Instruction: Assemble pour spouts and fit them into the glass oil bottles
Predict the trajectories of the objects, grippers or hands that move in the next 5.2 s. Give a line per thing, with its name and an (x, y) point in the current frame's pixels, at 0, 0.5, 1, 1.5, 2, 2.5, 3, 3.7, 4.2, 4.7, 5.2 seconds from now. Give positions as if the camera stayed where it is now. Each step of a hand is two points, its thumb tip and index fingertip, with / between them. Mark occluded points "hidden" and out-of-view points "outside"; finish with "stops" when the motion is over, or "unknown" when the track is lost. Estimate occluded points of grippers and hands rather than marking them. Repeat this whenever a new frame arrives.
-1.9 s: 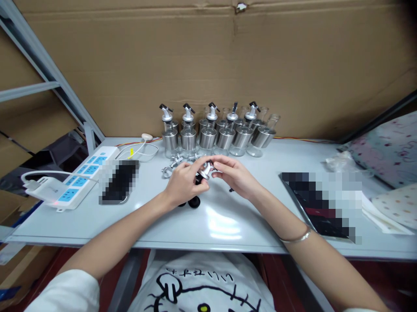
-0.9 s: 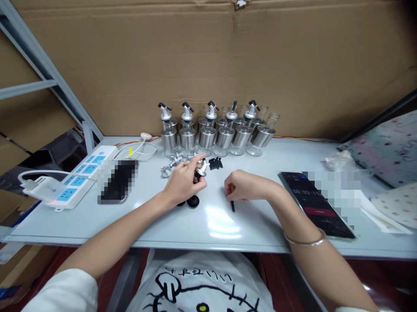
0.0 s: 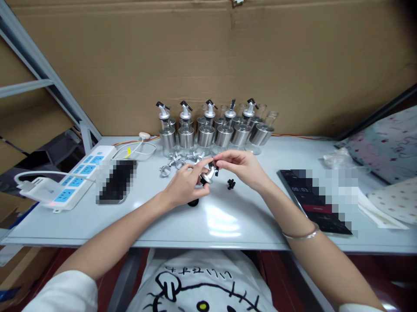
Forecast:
black spout flip lever: (216, 169) (215, 169) (215, 169) (212, 166) (209, 163) (212, 162) (213, 162) (213, 162) (213, 169) stops
right hand: (215, 164)/(215, 161) (214, 167)/(213, 164) (213, 167)/(215, 162) (213, 167)/(214, 161) (211, 170)/(213, 163) (213, 171)/(219, 164) (214, 173)/(224, 165) (213, 175)/(222, 164) (216, 180)/(206, 170) (214, 183)/(207, 172) (210, 181)/(204, 172)

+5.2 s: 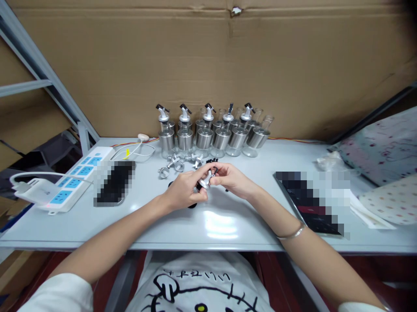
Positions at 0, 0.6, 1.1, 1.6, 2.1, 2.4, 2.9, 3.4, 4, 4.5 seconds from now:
silver pour spout with black stopper: (205, 181) (206, 179) (218, 166) (230, 165) (265, 127) (276, 121) (273, 149) (238, 168) (238, 138) (224, 141)
glass oil bottle with steel sleeve: (257, 138) (257, 138) (257, 138) (257, 138) (256, 137) (259, 139) (236, 184) (213, 194) stops
left hand: (199, 190)/(217, 165) (199, 186)/(211, 165) (206, 176)/(206, 165) (142, 102)/(161, 117) (150, 114)/(158, 117) (170, 129)/(163, 119) (239, 218)/(228, 173) (217, 222)/(215, 195) (221, 221)/(214, 198) (222, 217)/(214, 187)
right hand: (209, 183)/(203, 174) (212, 180)/(206, 171) (222, 152)/(219, 160) (227, 147)/(227, 157) (258, 126)/(267, 114) (268, 122)/(270, 122) (249, 149)/(250, 153) (217, 173)/(223, 176) (228, 139)/(238, 126) (220, 147)/(226, 130)

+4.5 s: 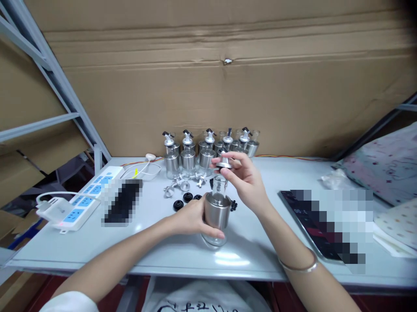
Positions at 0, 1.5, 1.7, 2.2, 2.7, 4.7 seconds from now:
silver pour spout with black stopper: (223, 165) (222, 169) (222, 171) (222, 176) (278, 151) (262, 138)
black spout flip lever: hidden (224, 159) (225, 159) (225, 165) (283, 140) (266, 131)
glass oil bottle with steel sleeve: (217, 212) (216, 211) (217, 211) (217, 212) (258, 180) hidden
left hand: (226, 239)/(219, 207) (226, 234)/(219, 203) (226, 234)/(219, 204) (226, 235)/(219, 206) (222, 228)/(225, 211) (178, 167)/(170, 147)
right hand: (220, 170)/(225, 155) (221, 189)/(217, 166) (222, 188)/(217, 167) (222, 189)/(219, 178) (273, 155)/(270, 150) unknown

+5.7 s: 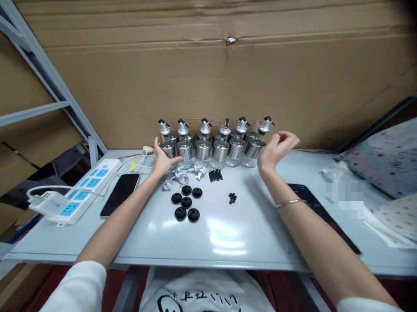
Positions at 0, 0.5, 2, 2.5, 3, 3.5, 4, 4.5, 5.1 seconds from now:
silver pour spout body: (199, 172) (199, 172) (198, 167) (203, 162) (211, 185) (208, 187) (207, 192) stops
left hand: (182, 157)/(157, 136) (174, 155)/(154, 137) (185, 174)/(187, 162) (184, 171)/(185, 158) (207, 192)/(211, 187) (200, 189)/(206, 192) (201, 193)/(200, 196) (199, 194)/(194, 199) (200, 194)/(196, 200)
right hand: (276, 137)/(274, 134) (223, 155)/(218, 155) (204, 176)/(197, 170) (210, 173)/(203, 169) (211, 187)/(210, 183) (208, 187)/(206, 185) (208, 187)/(210, 190) (226, 192)/(227, 193) (225, 188)/(227, 191)

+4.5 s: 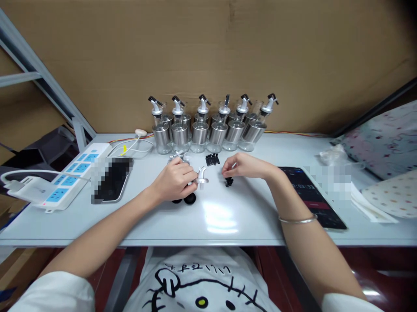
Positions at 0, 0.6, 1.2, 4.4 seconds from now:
silver pour spout body: (202, 177) (202, 178) (202, 176) (221, 159)
small black spout plug: (227, 179) (222, 174) (207, 163) (226, 147)
left hand: (195, 178)/(190, 183) (196, 178)/(192, 184) (195, 178)/(191, 183) (217, 196)/(213, 193)
right hand: (223, 176)/(223, 177) (222, 172)/(224, 175) (209, 162)/(203, 159) (220, 143)/(219, 153)

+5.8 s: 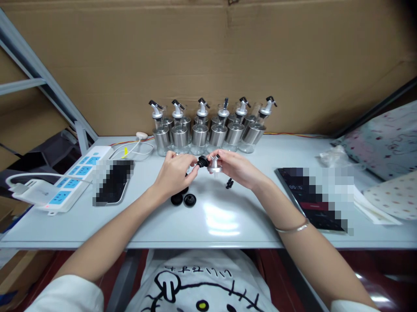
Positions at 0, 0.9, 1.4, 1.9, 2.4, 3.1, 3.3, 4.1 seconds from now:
silver pour spout body: (214, 165) (220, 155) (211, 156) (210, 165) (207, 166) (207, 167) (207, 167) (205, 163)
small black spout plug: hidden (228, 145) (220, 150) (217, 157) (214, 159) (215, 160) (214, 160) hidden
round black rubber stopper: (203, 161) (204, 162) (203, 163) (205, 173) (202, 174) (203, 173) (202, 173) (203, 167)
left hand: (196, 166)/(195, 167) (197, 166)/(196, 167) (198, 167)/(198, 169) (201, 179)/(209, 165) (196, 181)/(205, 169) (194, 180)/(205, 170) (194, 178)/(204, 171) (195, 172)/(206, 162)
right hand: (216, 152)/(209, 160) (227, 142)/(218, 149) (222, 146)/(214, 150) (217, 153)/(210, 156) (215, 156)/(210, 159) (214, 157)/(210, 160) (213, 157)/(209, 161) (209, 163)/(208, 158)

